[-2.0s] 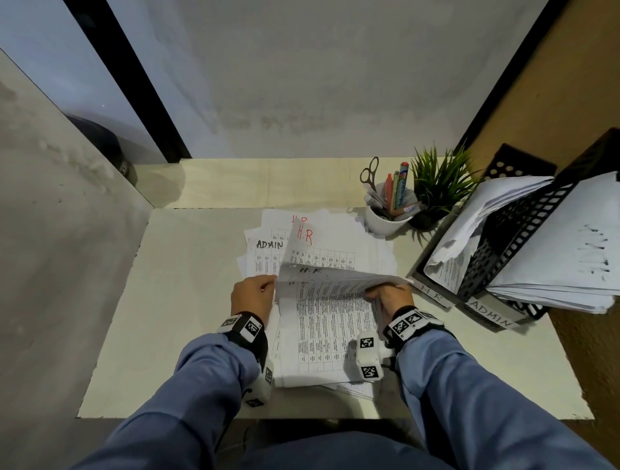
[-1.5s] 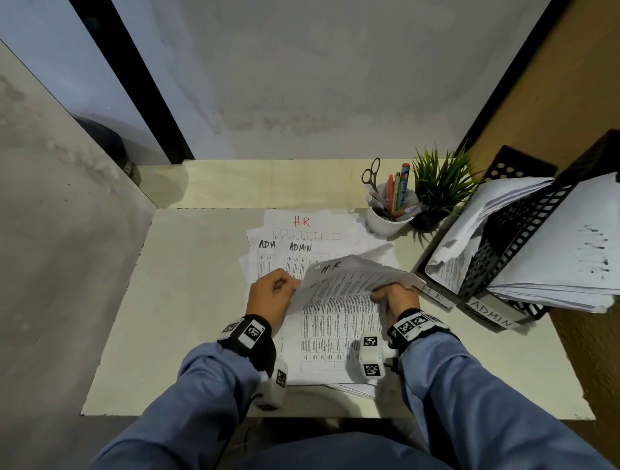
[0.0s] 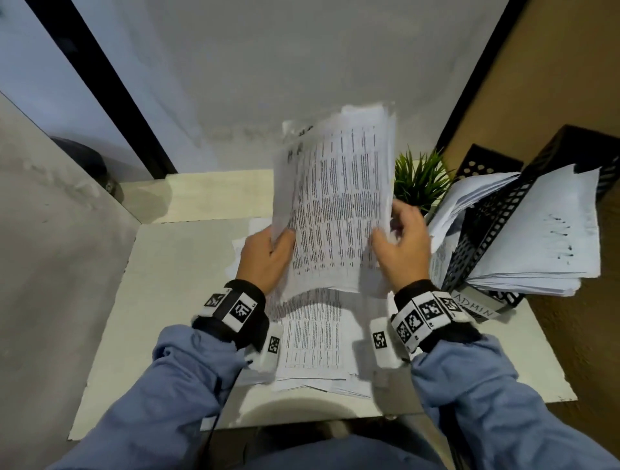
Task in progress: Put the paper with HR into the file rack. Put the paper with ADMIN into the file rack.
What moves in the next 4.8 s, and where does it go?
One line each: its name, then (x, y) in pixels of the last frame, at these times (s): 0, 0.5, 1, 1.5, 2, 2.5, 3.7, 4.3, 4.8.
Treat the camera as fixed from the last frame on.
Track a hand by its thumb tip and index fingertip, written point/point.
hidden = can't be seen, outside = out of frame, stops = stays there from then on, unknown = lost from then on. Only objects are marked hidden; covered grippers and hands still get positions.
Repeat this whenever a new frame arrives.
sheaf of HR papers: (334, 204) (421, 188) (487, 182) (472, 195) (458, 198) (458, 198) hidden hidden hidden
sheaf of ADMIN papers: (312, 334) (312, 334) (312, 334) (312, 334) (312, 334) (312, 334) (298, 321) (300, 321) (304, 298)
left hand: (292, 229)/(290, 249) (398, 154)/(393, 164) (471, 157)/(457, 163) (453, 191)/(452, 185) (374, 211)/(381, 216) (269, 300)/(245, 294) (250, 290)/(246, 293) (235, 297)/(247, 293) (282, 266)/(279, 265)
right hand: (377, 226)/(380, 205) (443, 241)/(449, 242) (486, 221)/(482, 213) (458, 216)/(475, 203) (445, 200)/(445, 198) (347, 291)/(355, 284) (351, 308)/(350, 299) (350, 305)/(348, 299) (343, 269)/(346, 259)

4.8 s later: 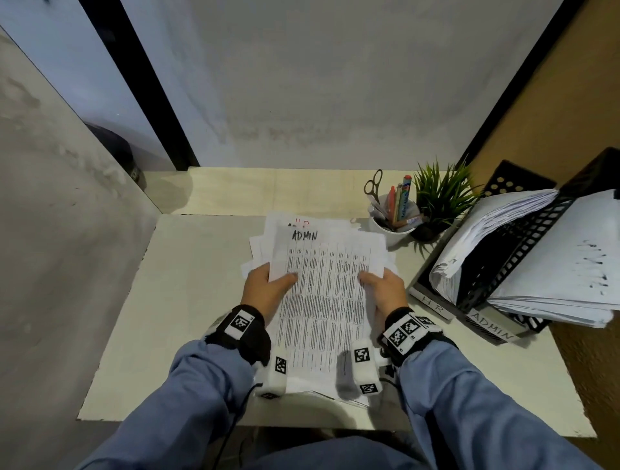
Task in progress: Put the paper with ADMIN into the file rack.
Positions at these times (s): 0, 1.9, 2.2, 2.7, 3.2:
sheaf of ADMIN papers: (325, 305) outside outside outside (614, 238)
left hand: (300, 269)/(296, 267) (548, 293)/(561, 254) (560, 287)/(588, 250) (521, 293)/(545, 266) (530, 286)/(536, 276)
right hand: (360, 277)/(363, 267) (616, 273)/outside outside (596, 289)/(599, 290) outside

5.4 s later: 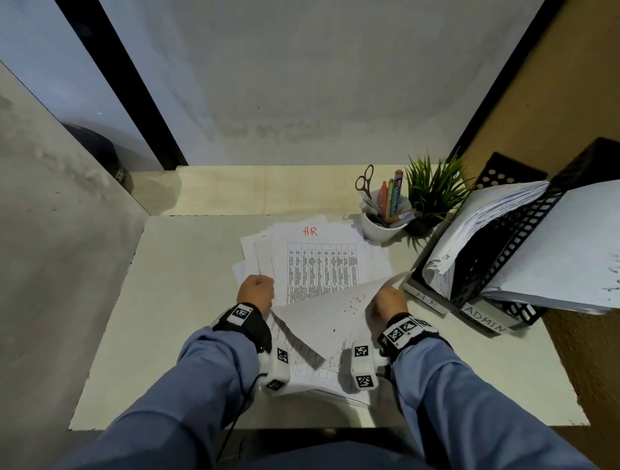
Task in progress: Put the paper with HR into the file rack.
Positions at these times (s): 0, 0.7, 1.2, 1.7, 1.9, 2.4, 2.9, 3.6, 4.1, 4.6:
sheaf of HR papers with red heading: (325, 310) (327, 306) (322, 313) (320, 299) (321, 299) (326, 314) (330, 278) (332, 259) (348, 260) (444, 214)
left hand: (269, 284)/(272, 288) (261, 297)/(278, 285) (261, 298)/(270, 283) (276, 274)/(274, 271) (267, 271)/(273, 262) (264, 279)/(281, 278) (279, 233)/(288, 233) (309, 280)/(305, 276) (302, 273)/(303, 274) (392, 176)/(400, 179)
right hand: (384, 291)/(384, 290) (361, 297)/(369, 294) (356, 306)/(363, 297) (364, 307)/(364, 295) (360, 299)/(368, 290) (381, 300)/(376, 292) (370, 271)/(384, 251) (353, 284)/(353, 274) (377, 282)/(376, 285) (454, 238)/(463, 258)

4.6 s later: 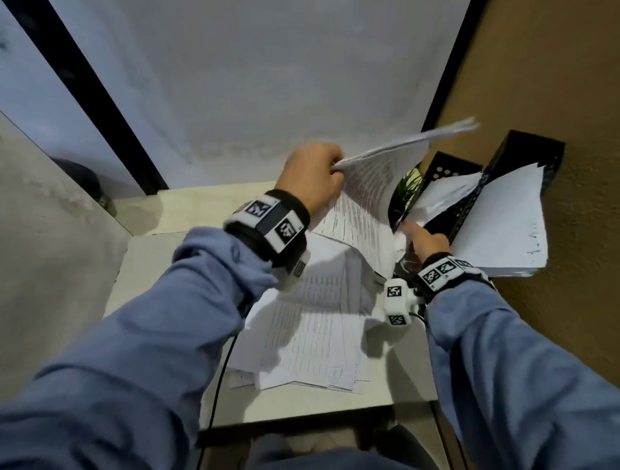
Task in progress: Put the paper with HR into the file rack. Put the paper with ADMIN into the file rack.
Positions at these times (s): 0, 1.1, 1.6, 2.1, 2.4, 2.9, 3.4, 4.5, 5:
sheaf of HR papers with red heading: (373, 194) (464, 168) (434, 192) (440, 187) (421, 195) (421, 195) hidden hidden hidden
sheaf of ADMIN papers: (310, 325) (310, 325) (310, 325) (310, 325) (310, 325) (310, 325) (294, 297) (286, 307) (291, 266)
left hand: (333, 170)/(341, 172) (446, 164)/(438, 158) (411, 239)/(393, 226) (407, 214)/(407, 216) (378, 216)/(369, 215) (263, 306)/(243, 298) (264, 316)/(276, 307) (238, 298)/(246, 296) (276, 263)/(271, 255)
right hand: (403, 224)/(416, 242) (449, 204)/(447, 187) (438, 217)/(443, 202) (425, 216)/(438, 202) (420, 194)/(430, 189) (340, 298)/(341, 299) (336, 304)/(339, 294) (343, 299)/(335, 286) (333, 262)/(330, 249)

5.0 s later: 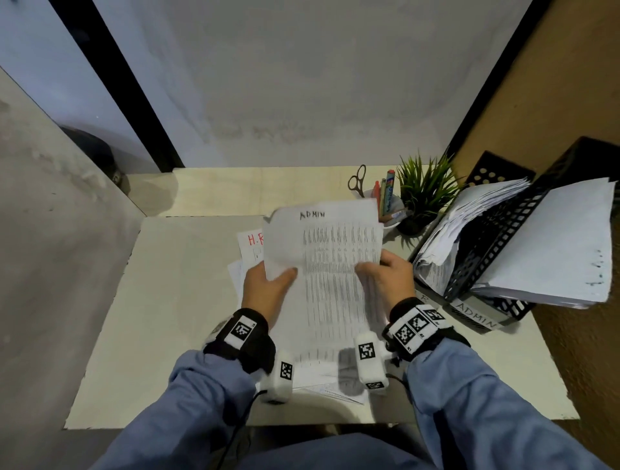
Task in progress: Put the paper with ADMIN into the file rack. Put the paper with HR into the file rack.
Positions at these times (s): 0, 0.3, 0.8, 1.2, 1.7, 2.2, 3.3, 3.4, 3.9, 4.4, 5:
sheaf of ADMIN papers: (325, 286) (329, 255) (422, 200) (606, 158) (618, 223) (554, 235) (555, 247) stops
sheaf of HR papers with red heading: (313, 304) (313, 304) (313, 304) (313, 304) (313, 304) (313, 304) (313, 304) (313, 304) (320, 302) (323, 315) (328, 325)
left hand: (298, 267)/(293, 256) (287, 250)/(282, 248) (366, 218)/(368, 213) (522, 207)/(530, 192) (521, 270)/(546, 236) (496, 290)/(511, 269) (269, 313)/(256, 304) (271, 310)/(269, 306) (282, 309)/(270, 323) (258, 303)/(250, 308) (249, 306)/(263, 305)
right hand: (360, 270)/(358, 255) (366, 250)/(368, 234) (445, 239)/(453, 222) (558, 264)/(579, 273) (572, 259)/(611, 247) (585, 271)/(587, 251) (361, 327)/(370, 319) (358, 327)/(359, 318) (352, 308)/(357, 309) (381, 329)/(376, 317) (366, 328)/(364, 318)

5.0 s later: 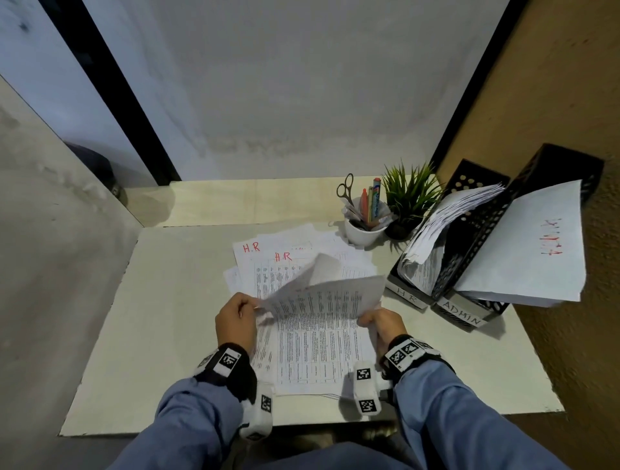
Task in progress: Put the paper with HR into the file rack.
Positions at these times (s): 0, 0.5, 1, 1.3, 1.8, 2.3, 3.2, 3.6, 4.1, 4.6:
sheaf of HR papers with red heading: (320, 325) (314, 336) (315, 335) (314, 332) (318, 337) (314, 246) (397, 173) (459, 186) (459, 196) (450, 204)
left hand: (243, 309)/(257, 307) (249, 324)/(258, 317) (268, 317)/(249, 311) (254, 307)/(257, 306) (263, 320)/(271, 318) (290, 255)/(281, 243) (348, 170)/(354, 172) (426, 168)/(431, 164) (429, 225)/(429, 215) (285, 281)/(279, 277)
right hand: (357, 327)/(355, 318) (358, 337)/(356, 321) (350, 328)/(358, 317) (356, 316)/(360, 316) (360, 335)/(362, 325) (352, 258)/(361, 249) (423, 226)/(439, 236) (463, 217)/(455, 215) (435, 225)/(446, 216) (390, 249)/(388, 256)

